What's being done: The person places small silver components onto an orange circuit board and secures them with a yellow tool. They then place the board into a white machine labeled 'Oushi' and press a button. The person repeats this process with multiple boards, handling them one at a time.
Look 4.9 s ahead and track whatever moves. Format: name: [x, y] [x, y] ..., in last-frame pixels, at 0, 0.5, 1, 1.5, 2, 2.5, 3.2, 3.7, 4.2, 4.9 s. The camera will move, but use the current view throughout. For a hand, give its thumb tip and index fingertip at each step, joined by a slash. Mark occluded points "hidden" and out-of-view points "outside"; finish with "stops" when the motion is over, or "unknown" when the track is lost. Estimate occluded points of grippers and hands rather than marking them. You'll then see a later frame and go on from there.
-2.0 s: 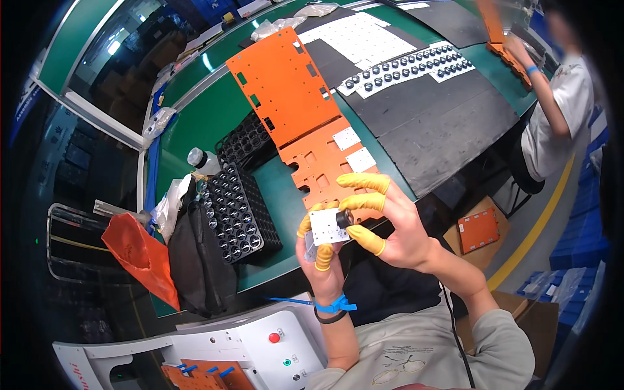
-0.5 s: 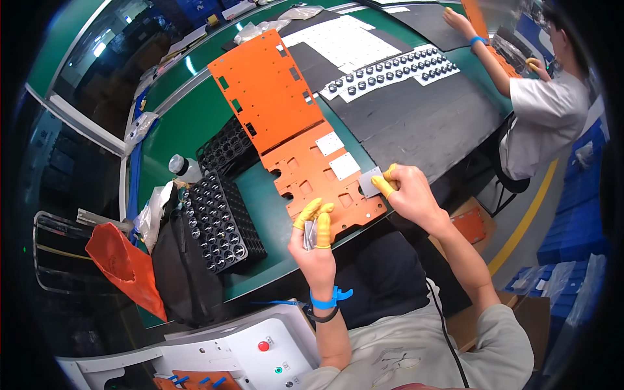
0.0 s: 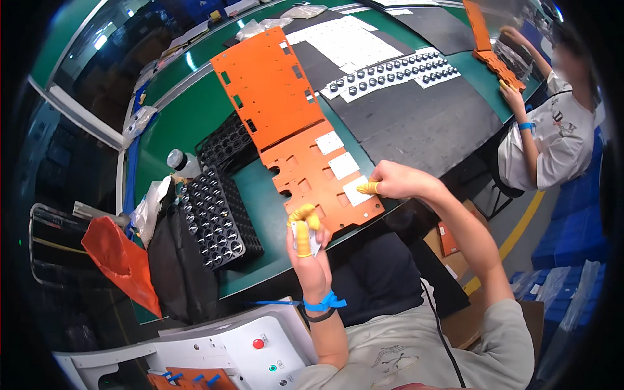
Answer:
square silver plate: hidden [268, 290] [256, 302] [250, 319] [261, 309] [271, 305] [308, 257] [350, 225] [326, 227] [304, 217]
square silver plate: [306, 240] [293, 288] [281, 299] [288, 307] [281, 296] [288, 293] [309, 263] [323, 252] [299, 256] hidden
black round component: hidden hidden hidden [281, 285] [291, 278] [296, 273] [315, 239] hidden hidden hidden
left hand: [300, 226]/[307, 206] [260, 272]/[278, 243] [239, 290]/[267, 257] [251, 316]/[267, 261] [278, 312]/[273, 252] [297, 302]/[283, 248] [314, 248]/[307, 222] [343, 231]/[331, 218] [314, 231]/[307, 228] [294, 225]/[284, 228]
right hand: [360, 190]/[383, 193] [225, 236]/[231, 216] [197, 230]/[207, 219] [295, 291]/[280, 279] [304, 286]/[292, 268] [307, 279]/[298, 265] [329, 255]/[321, 233] [349, 233]/[346, 215] [358, 227]/[350, 204] [379, 213]/[377, 196]

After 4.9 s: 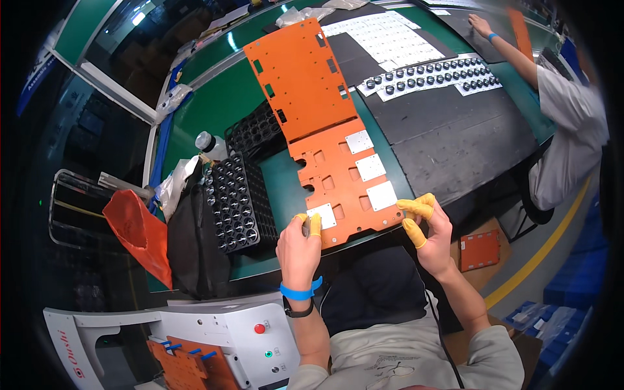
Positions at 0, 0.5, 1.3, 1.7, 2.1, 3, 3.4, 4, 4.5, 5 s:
square silver plate: hidden [294, 264] [284, 285] [266, 278] [288, 277] [317, 279] [313, 271] [349, 261] [342, 225] [303, 186]
square silver plate: hidden hidden hidden [272, 290] [291, 287] [313, 290] [312, 283] [315, 282] hidden hidden
black round component: hidden hidden hidden [279, 267] [311, 267] [333, 276] [329, 271] [352, 253] hidden hidden
left hand: [314, 220]/[305, 221] [311, 247]/[299, 243] [274, 286]/[287, 258] [275, 291]/[264, 249] [321, 289]/[285, 252] [348, 287]/[310, 255] [321, 275]/[313, 245] [355, 275]/[325, 243] [333, 227]/[325, 218] [296, 190]/[291, 191]
right hand: [399, 223]/[400, 205] [285, 251]/[275, 229] [213, 201]/[226, 190] [289, 277]/[273, 255] [324, 275]/[308, 257] [344, 285]/[332, 267] [338, 283]/[328, 263] [366, 251]/[350, 236] [373, 228]/[371, 195] [392, 224]/[395, 192]

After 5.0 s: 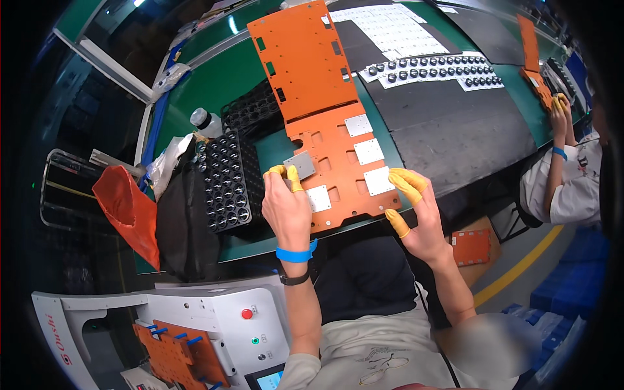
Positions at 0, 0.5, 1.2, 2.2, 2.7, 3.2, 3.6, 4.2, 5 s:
square silver plate: hidden hidden hidden hidden hidden [299, 288] [319, 298] [318, 295] [321, 286]
black round component: hidden hidden hidden hidden hidden hidden hidden [234, 224] [333, 282]
left hand: [291, 171]/[286, 172] [296, 173]/[290, 174] [300, 172]/[291, 171] [301, 172]/[293, 176] [308, 182]/[291, 189] [309, 290]/[311, 271] [309, 297]/[342, 278] [312, 302]/[317, 263] [343, 306]/[312, 249]
right hand: [388, 211]/[393, 177] [391, 212]/[394, 181] [382, 215]/[385, 184] [379, 210]/[378, 188] [377, 211]/[375, 194] [262, 232]/[250, 212] [208, 168]/[217, 157] [236, 237]/[231, 216] [337, 292]/[333, 270]

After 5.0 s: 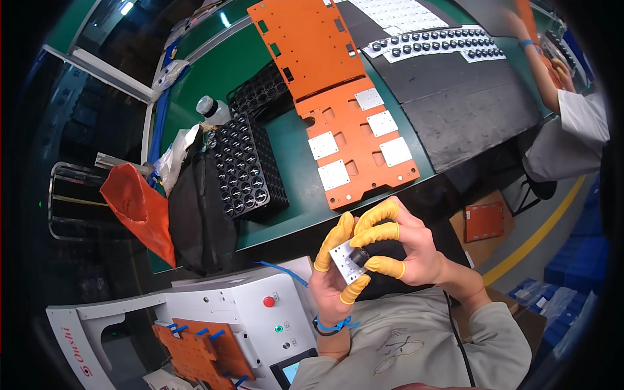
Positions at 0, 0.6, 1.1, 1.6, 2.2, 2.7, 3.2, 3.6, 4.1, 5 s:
square silver plate: [347, 261] [356, 242] [354, 239] [360, 243] [364, 235] [406, 218] [342, 138] [297, 120] [303, 124] [308, 122]
black round component: [360, 256] [363, 240] [359, 237] [363, 236] [383, 222] [400, 210] hidden hidden hidden hidden
left hand: [371, 281]/[334, 225] [380, 251]/[346, 217] [379, 247]/[343, 214] [380, 246]/[352, 216] [384, 239]/[363, 216] [411, 236]/[389, 196] [339, 143]/[326, 146] [285, 125]/[280, 128] [295, 130]/[290, 135] [303, 124]/[298, 132]
right hand: [364, 266]/[359, 243] [366, 246]/[367, 227] [363, 242]/[366, 223] [366, 243]/[367, 222] [373, 237]/[373, 217] [401, 212]/[410, 194] [410, 175]/[424, 136] [410, 164]/[417, 132] [412, 160]/[425, 125] [336, 38]/[352, 27]

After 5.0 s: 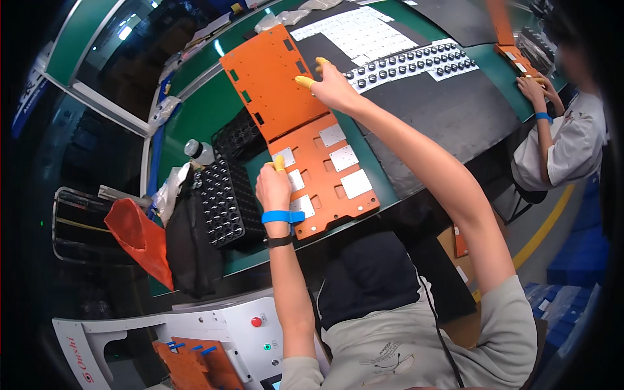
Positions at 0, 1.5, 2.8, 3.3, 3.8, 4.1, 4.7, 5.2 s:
orange hinged fixture: [298, 132] [317, 176] [323, 175] [322, 174] [325, 176] [304, 223] outside [182, 377]
left hand: [278, 160]/[276, 168] [323, 236]/[298, 224] [318, 237]/[300, 231] [317, 234]/[298, 229] [316, 235]/[299, 232] [336, 310]/[304, 295] outside outside
right hand: [301, 78]/[318, 64] [366, 192]/[367, 128] [346, 174]/[350, 155] [347, 174]/[346, 157] [346, 173]/[340, 162] [357, 237]/[336, 196] [186, 363]/[190, 362] [165, 357]/[173, 357]

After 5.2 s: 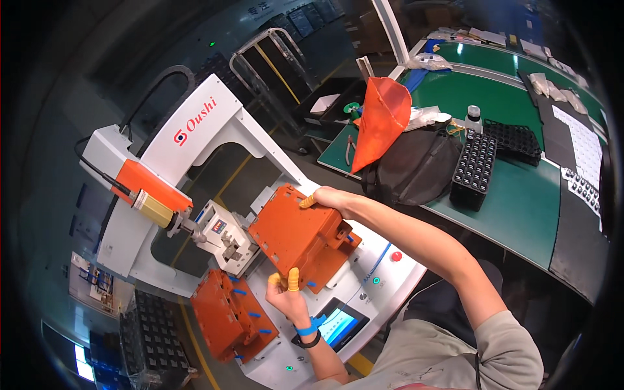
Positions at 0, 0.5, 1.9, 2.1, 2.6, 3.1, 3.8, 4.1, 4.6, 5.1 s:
orange hinged fixture: [294, 229] [286, 228] hidden hidden hidden hidden [284, 212] stops
left hand: [293, 267]/[289, 273] [291, 269]/[287, 273] [459, 149]/[446, 138] [470, 146]/[458, 134] [433, 149]/[420, 137] [409, 157]/[393, 145] [387, 172]/[369, 159] [380, 176]/[361, 164] [357, 199]/[336, 186] [280, 257]/[256, 247]
right hand: [300, 202]/[300, 210] [315, 202]/[316, 190] [403, 283]/[396, 269] [413, 282]/[406, 267] [402, 284]/[393, 270] [383, 285]/[371, 271] [371, 296]/[356, 283] [367, 300]/[352, 288] [354, 318]/[339, 305] [351, 316]/[334, 305]

